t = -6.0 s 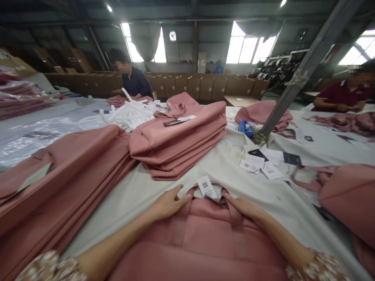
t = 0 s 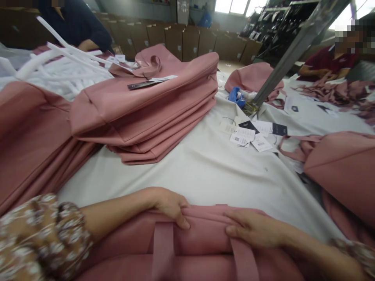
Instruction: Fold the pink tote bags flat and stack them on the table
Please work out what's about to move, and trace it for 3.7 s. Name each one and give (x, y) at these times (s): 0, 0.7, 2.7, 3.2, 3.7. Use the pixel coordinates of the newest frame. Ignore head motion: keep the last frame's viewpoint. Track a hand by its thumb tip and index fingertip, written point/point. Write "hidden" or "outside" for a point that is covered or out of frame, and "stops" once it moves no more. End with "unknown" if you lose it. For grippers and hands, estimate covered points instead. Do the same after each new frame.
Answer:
pink tote bag: (199, 250) (184, 244) (186, 242) (189, 242) (193, 251)
left hand: (187, 245)/(190, 241) (136, 259)/(145, 249) (118, 210)/(109, 230) (129, 209)/(124, 204) (131, 199)/(124, 207)
right hand: (231, 239)/(225, 235) (227, 225)/(226, 225) unknown

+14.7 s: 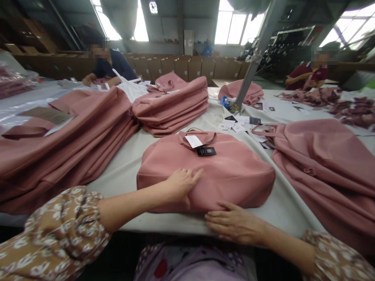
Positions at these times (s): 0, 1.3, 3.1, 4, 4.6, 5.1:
pink tote bag: (205, 172) (193, 172) (195, 176) (187, 178) (210, 180) (209, 179)
left hand: (190, 198)/(202, 168) (177, 182)/(181, 180) (229, 207)/(246, 202) (219, 211)/(244, 212) (237, 232)/(238, 219) (135, 201)/(130, 183)
right hand: (219, 235)/(205, 221) (249, 192)/(240, 168) (281, 180)/(274, 180) (252, 177)/(256, 181) (224, 181)/(218, 174) (213, 207)/(211, 187)

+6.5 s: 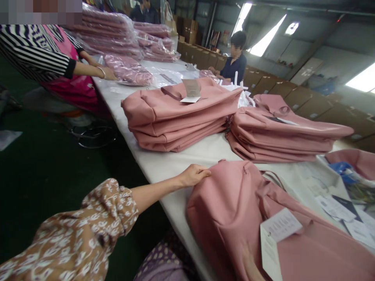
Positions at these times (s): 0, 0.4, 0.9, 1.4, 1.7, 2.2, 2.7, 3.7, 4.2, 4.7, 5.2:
pink tote bag: (281, 234) (268, 225) (265, 221) (266, 223) (279, 239) (252, 232) (248, 223) (267, 235) outside (263, 228) (268, 257)
left hand: (211, 174)/(201, 180) (199, 187)/(202, 172) (193, 186)/(191, 182) (206, 191)/(198, 195) (213, 191)/(207, 196) (208, 243)/(229, 232) (199, 221)/(217, 219) unknown
right hand: (230, 261)/(230, 245) (233, 248)/(223, 240) unknown

